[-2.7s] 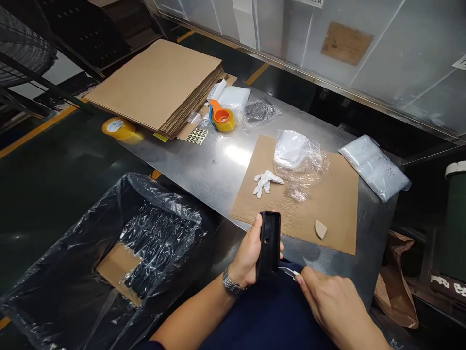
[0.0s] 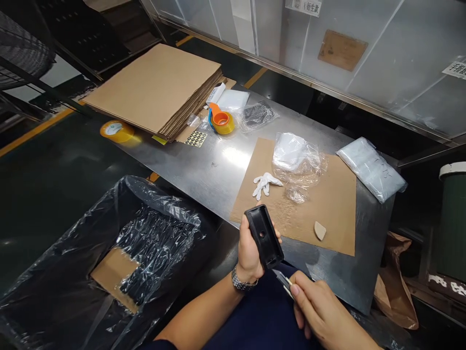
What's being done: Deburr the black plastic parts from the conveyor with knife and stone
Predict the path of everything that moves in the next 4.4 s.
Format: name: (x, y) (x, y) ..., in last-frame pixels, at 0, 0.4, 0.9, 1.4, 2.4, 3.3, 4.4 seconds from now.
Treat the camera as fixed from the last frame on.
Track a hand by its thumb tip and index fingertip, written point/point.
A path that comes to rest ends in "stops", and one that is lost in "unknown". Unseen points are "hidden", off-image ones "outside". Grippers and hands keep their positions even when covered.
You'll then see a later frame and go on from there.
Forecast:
black plastic housing: (264, 236) (261, 236) (261, 237) (259, 235) (245, 235) (250, 233) (276, 245)
metal deburring knife: (287, 284) (283, 282) (283, 281) (281, 276) (275, 272) (277, 268) (319, 235)
left hand: (247, 215)/(263, 204) (241, 217)/(256, 202) (240, 219)/(254, 202) (236, 223)/(250, 203) (214, 231)/(226, 203) (223, 225)/(234, 203) (265, 218)/(284, 237)
right hand: (291, 285)/(293, 307) (288, 284)/(293, 301) (287, 285)/(291, 299) (285, 282)/(289, 297) (291, 290)/(279, 268) (295, 292)/(283, 263) (281, 261)/(297, 278)

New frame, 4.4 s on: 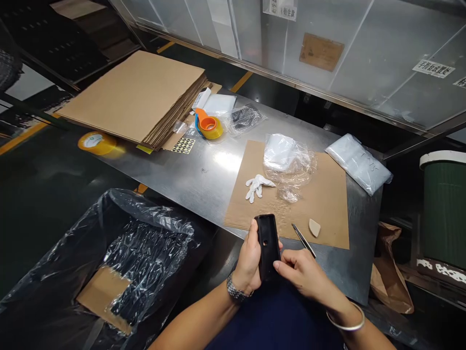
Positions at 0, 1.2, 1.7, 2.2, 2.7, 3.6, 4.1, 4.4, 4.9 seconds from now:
black plastic housing: (268, 246) (284, 278) (287, 277) (289, 279) (286, 278) (279, 258) (276, 259) (274, 256) (294, 246)
left hand: (255, 220)/(276, 237) (287, 236)/(298, 246) (285, 237)/(303, 263) (293, 246)/(304, 277) (286, 240)/(300, 270) (276, 228)/(290, 231) (273, 226)/(291, 240) (272, 226)/(287, 228) (284, 255)/(292, 235)
right hand: (274, 262)/(291, 277) (277, 274)/(275, 249) (298, 233)/(295, 244) (291, 252)/(299, 258) (297, 235)/(288, 245) (285, 242)/(284, 218) (295, 217)/(285, 218) (292, 223)/(286, 214) (303, 226)/(299, 215)

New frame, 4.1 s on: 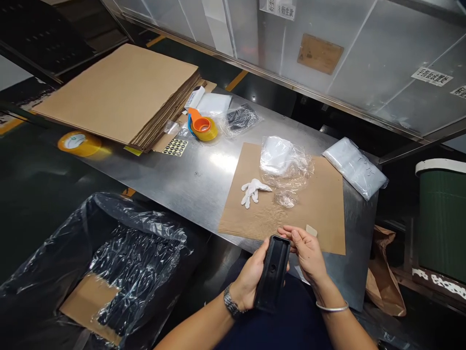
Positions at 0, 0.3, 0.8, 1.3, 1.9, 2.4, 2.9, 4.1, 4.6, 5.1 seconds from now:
black plastic housing: (272, 274) (271, 270) (291, 261) (292, 262) (287, 259) (266, 224) (266, 217) stops
small clear plastic bag: hidden hidden hidden hidden hidden hidden hidden (269, 211) (263, 212) (259, 211)
left hand: (270, 238)/(288, 253) (268, 239)/(284, 240) (281, 273)/(289, 250) (283, 284)/(292, 255) (282, 272)/(290, 254) (268, 229)/(268, 223) (260, 225)/(257, 216) (261, 207)/(267, 207) (262, 211)/(262, 218) (253, 216)/(259, 209)
right hand: (293, 229)/(282, 228) (289, 237)/(284, 224) (301, 239)/(296, 226) (299, 240)/(299, 229) (294, 239)/(296, 226) (270, 208)/(273, 203) unknown

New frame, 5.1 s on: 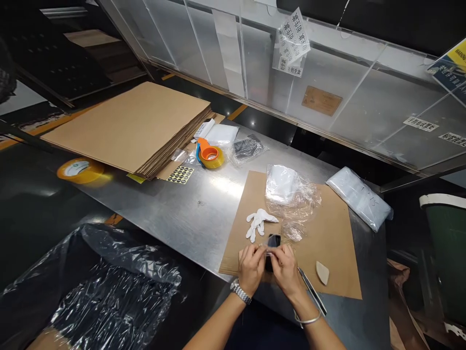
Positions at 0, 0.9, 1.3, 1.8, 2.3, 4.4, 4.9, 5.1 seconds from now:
black plastic housing: (272, 250) (278, 255) (281, 281) (280, 269) (273, 290) hidden hidden hidden
small clear plastic bag: (269, 249) (262, 255) (274, 254) (278, 257) (272, 288) hidden hidden hidden
left hand: (262, 255)/(268, 247) (252, 259)/(257, 258) (264, 262)/(270, 262) (280, 269)/(284, 268) (267, 291)/(273, 287) unknown
right hand: (272, 255)/(265, 254) (281, 262)/(281, 266) (287, 281)/(285, 287) (288, 277)/(287, 276) (277, 278)/(280, 290) unknown

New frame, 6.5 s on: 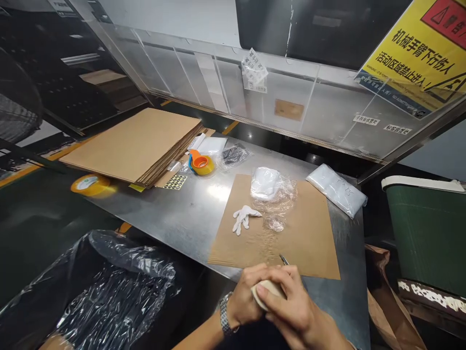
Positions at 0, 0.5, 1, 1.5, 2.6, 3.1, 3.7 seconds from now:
black plastic housing: (259, 276) (247, 278) (256, 302) (254, 270) (253, 276) (248, 278) (254, 291)
beige deburring stone: (267, 293) (264, 302) (273, 265) (256, 299) (264, 309) (282, 259) (292, 251)
left hand: (274, 295)/(277, 293) (244, 239)/(262, 232) (251, 251)/(277, 278) (250, 242)/(265, 248) (248, 243)/(255, 256) (249, 258)/(246, 247) (269, 303)/(265, 273)
right hand: (280, 305)/(263, 283) (272, 320)/(266, 287) (275, 284)/(259, 267) (263, 313)/(243, 292) (267, 318)/(255, 310) (286, 266)/(283, 254) (266, 289)/(259, 277)

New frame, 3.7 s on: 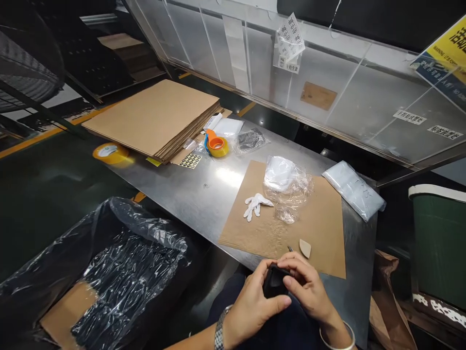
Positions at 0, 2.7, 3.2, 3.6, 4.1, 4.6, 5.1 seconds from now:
black plastic housing: (276, 283) (285, 300) (278, 294) (262, 254) (261, 245) (253, 242) (252, 244)
metal deburring knife: (291, 250) (291, 250) (291, 250) (294, 253) (288, 259) (273, 272) (269, 275)
right hand: (287, 283)/(279, 269) (299, 275)/(298, 281) (305, 252)/(300, 255) (290, 253)/(292, 255) (296, 275)/(287, 279) (274, 287)/(280, 311) (271, 291)/(274, 315)

